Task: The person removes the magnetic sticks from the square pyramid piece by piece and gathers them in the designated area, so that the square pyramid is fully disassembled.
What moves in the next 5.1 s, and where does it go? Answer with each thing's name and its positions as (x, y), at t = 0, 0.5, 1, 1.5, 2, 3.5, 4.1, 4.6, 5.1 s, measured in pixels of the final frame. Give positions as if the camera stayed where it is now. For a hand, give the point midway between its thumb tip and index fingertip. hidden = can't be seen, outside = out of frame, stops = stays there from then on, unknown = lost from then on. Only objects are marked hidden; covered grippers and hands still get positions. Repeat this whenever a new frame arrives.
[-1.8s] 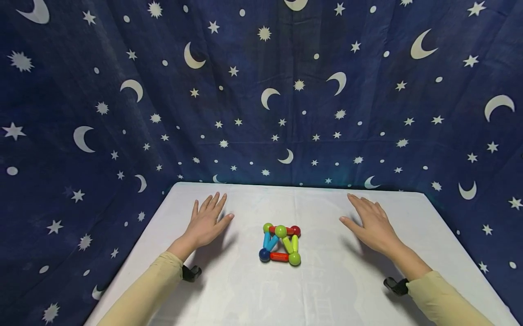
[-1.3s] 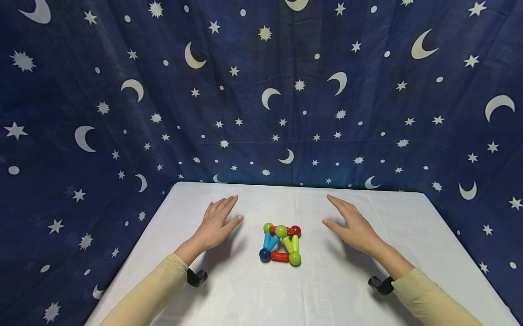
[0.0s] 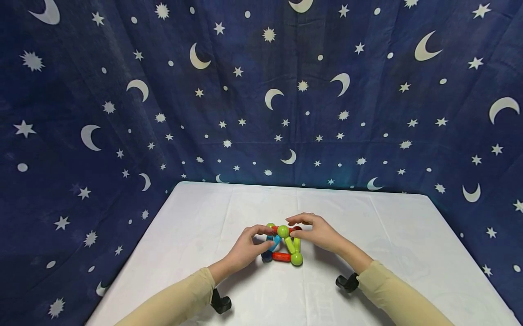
left hand: (276, 238) (281, 239) (277, 235) (278, 235) (279, 235) (265, 236) (274, 226) (284, 234) (284, 235)

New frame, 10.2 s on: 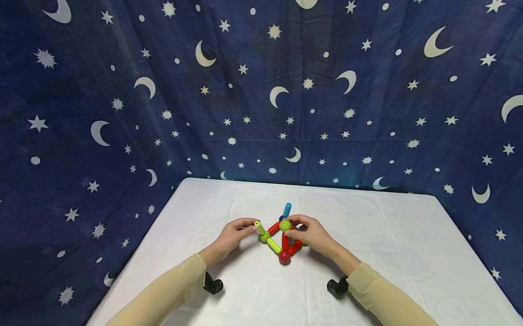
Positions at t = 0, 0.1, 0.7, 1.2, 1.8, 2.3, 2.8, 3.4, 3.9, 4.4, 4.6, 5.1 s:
green magnetic ball: (285, 225) (285, 226) (287, 226) (288, 227) (288, 226) (288, 227) (288, 227) (288, 226) (288, 227) (291, 227) (297, 227) (305, 233)
left hand: (260, 227) (261, 230) (268, 228) (277, 224) (287, 234) (286, 235) (286, 235) (285, 234) (271, 233) (273, 246) (273, 244) (267, 231)
right hand: (286, 228) (286, 228) (288, 228) (290, 229) (290, 229) (290, 229) (289, 229) (289, 229) (290, 229) (292, 229) (298, 230) (305, 235)

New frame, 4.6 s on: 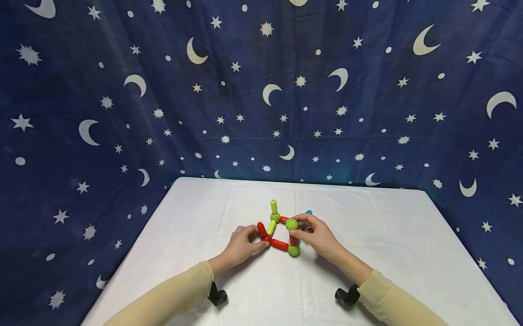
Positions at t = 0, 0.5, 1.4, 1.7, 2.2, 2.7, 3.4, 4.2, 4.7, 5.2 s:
green magnetic ball: (292, 225) (300, 230) (304, 227) (304, 228) (305, 228) (307, 231) (314, 227) (350, 204) stops
left hand: (268, 241) (262, 229) (304, 234) (303, 235) (303, 235) (305, 237) (305, 236) (298, 236) stops
right hand: (293, 227) (300, 232) (306, 230) (306, 230) (306, 230) (309, 234) (317, 230) (353, 204) stops

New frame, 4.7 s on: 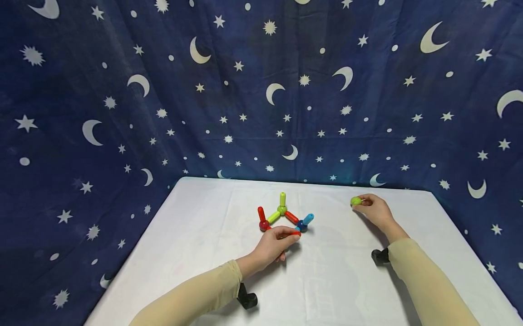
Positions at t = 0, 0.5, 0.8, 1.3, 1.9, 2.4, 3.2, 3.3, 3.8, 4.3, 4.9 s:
red magnetic stick: (296, 234) (296, 235) (295, 235) (294, 238) (294, 237) (301, 237) (306, 233) stops
left hand: (301, 237) (301, 238) (301, 238) (290, 237) (285, 242) (294, 246) (300, 244) stops
right hand: (359, 203) (359, 204) (359, 204) (362, 203) (353, 205) (307, 239) (306, 235) stops

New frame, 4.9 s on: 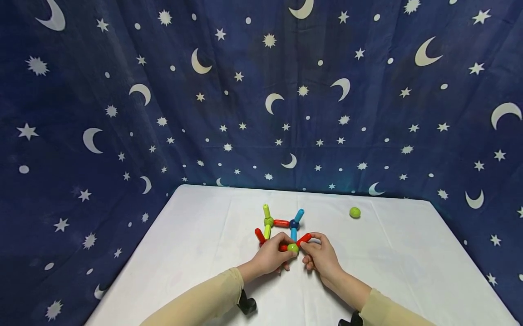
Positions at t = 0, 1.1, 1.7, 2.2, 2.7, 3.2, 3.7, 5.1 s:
red magnetic stick: (305, 239) (306, 240) (332, 232) (350, 236) stops
left hand: (298, 251) (298, 252) (298, 251) (298, 251) (298, 251) (299, 251) (298, 251) (286, 238)
right hand: (306, 241) (307, 241) (333, 233) (353, 235) (351, 233) (350, 233) (355, 226) (300, 232)

